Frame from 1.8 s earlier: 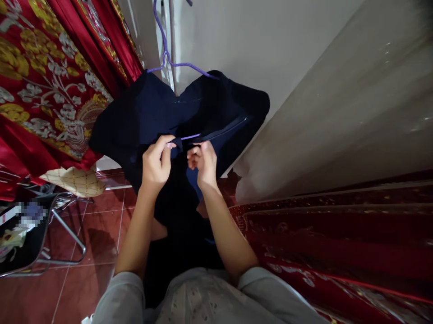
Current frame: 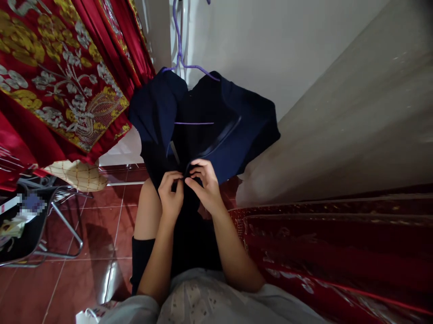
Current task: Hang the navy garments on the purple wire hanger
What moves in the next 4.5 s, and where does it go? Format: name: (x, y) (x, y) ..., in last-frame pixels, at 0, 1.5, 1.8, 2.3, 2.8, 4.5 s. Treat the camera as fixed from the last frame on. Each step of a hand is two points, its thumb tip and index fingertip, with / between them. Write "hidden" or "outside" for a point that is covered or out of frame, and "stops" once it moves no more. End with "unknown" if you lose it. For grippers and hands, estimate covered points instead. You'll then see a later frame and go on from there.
navy dress: (188, 153) (187, 152) (189, 152) (188, 145) (186, 142) (175, 147)
left hand: (180, 179)/(183, 179) (187, 182)/(190, 179) (189, 183)/(192, 182) (190, 188)/(191, 189) (193, 182)/(194, 182) (92, 94)/(105, 103)
right hand: (189, 179)/(192, 168) (189, 179)/(187, 176) (191, 177)/(190, 177) (205, 102)/(200, 112) (188, 103)/(193, 99) (185, 145)/(191, 151)

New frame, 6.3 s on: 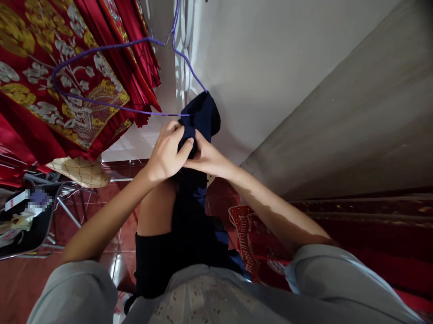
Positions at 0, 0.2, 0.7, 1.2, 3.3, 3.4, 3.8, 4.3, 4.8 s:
navy dress: (193, 176) (190, 174) (195, 159) (191, 161) (213, 116) (201, 136) (168, 194) (191, 151) (187, 149)
purple wire hanger: (169, 43) (169, 43) (169, 43) (169, 43) (148, 29) (132, 79) (130, 148) outside (201, 42)
left hand: (190, 139)/(189, 140) (186, 129)/(195, 141) (171, 159)/(165, 166) (135, 138)/(137, 141) (127, 91)/(125, 94) (132, 104)/(127, 105) (197, 127)/(168, 132) (133, 135)/(161, 138) (149, 163)/(147, 158)
right hand: (176, 165)/(175, 132) (193, 144)/(180, 147) (197, 95)/(199, 93) (216, 117)/(227, 122) (341, 4)/(249, 26) (294, 105)/(224, 103) (194, 120)/(191, 123) (332, 77)/(292, 71) (285, 116)/(284, 115)

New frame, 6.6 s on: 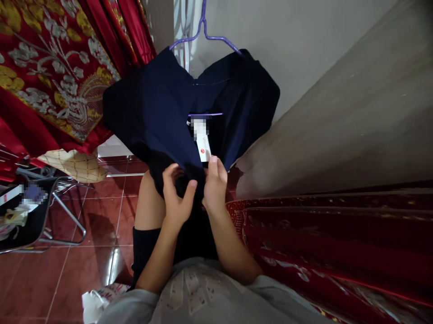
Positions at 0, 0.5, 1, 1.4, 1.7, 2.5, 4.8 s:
navy dress: (183, 135) (177, 135) (174, 136) (176, 139) (183, 141) (186, 131) (206, 149)
left hand: (191, 181)/(178, 165) (176, 179)/(179, 173) (182, 185)/(184, 183) (170, 176)/(163, 163) (187, 179)/(186, 174) (191, 175)/(193, 178) (187, 160)/(177, 168)
right hand: (209, 156)/(200, 160) (189, 183)/(187, 159) (186, 175)/(189, 184) (194, 171)/(194, 181) (188, 172)/(188, 181) (211, 26)/(210, 62) (233, 61)/(223, 49)

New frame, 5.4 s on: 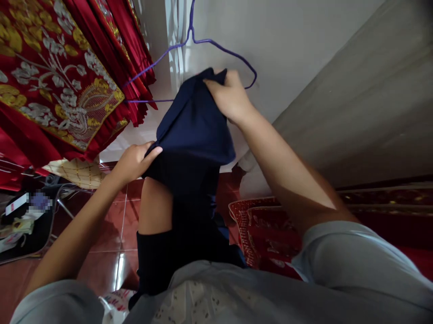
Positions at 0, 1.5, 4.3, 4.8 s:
navy dress: (193, 148) (196, 150) (166, 171) (189, 142)
purple wire hanger: (191, 36) (191, 36) (137, 90) (177, 39)
left hand: (164, 149)/(158, 158) (143, 115)/(144, 121) (100, 94)/(87, 65) (173, 142)/(186, 110)
right hand: (195, 85)/(203, 89) (228, 104)/(244, 110) (215, 80)/(218, 99) (305, 55)/(290, 89)

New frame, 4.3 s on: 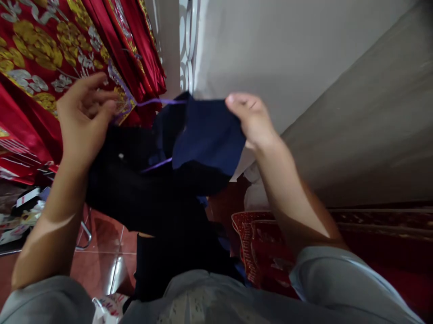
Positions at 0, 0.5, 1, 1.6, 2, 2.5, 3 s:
navy dress: (173, 176) (196, 150) (196, 153) (192, 149) (192, 148) (194, 148) (197, 159)
purple wire hanger: (152, 102) (191, 61) stops
left hand: (123, 105)/(114, 81) (180, 149)/(195, 121) (183, 165)/(190, 148) (198, 180)/(200, 180) (198, 182)/(206, 182) (196, 177)/(203, 177) (193, 144)/(198, 149)
right hand: (222, 96)/(225, 113) (307, 79)/(294, 107) (310, 87)/(286, 99) (258, 145)/(267, 136) (200, 182)/(200, 182) (202, 180)/(201, 182) (206, 180)/(205, 182)

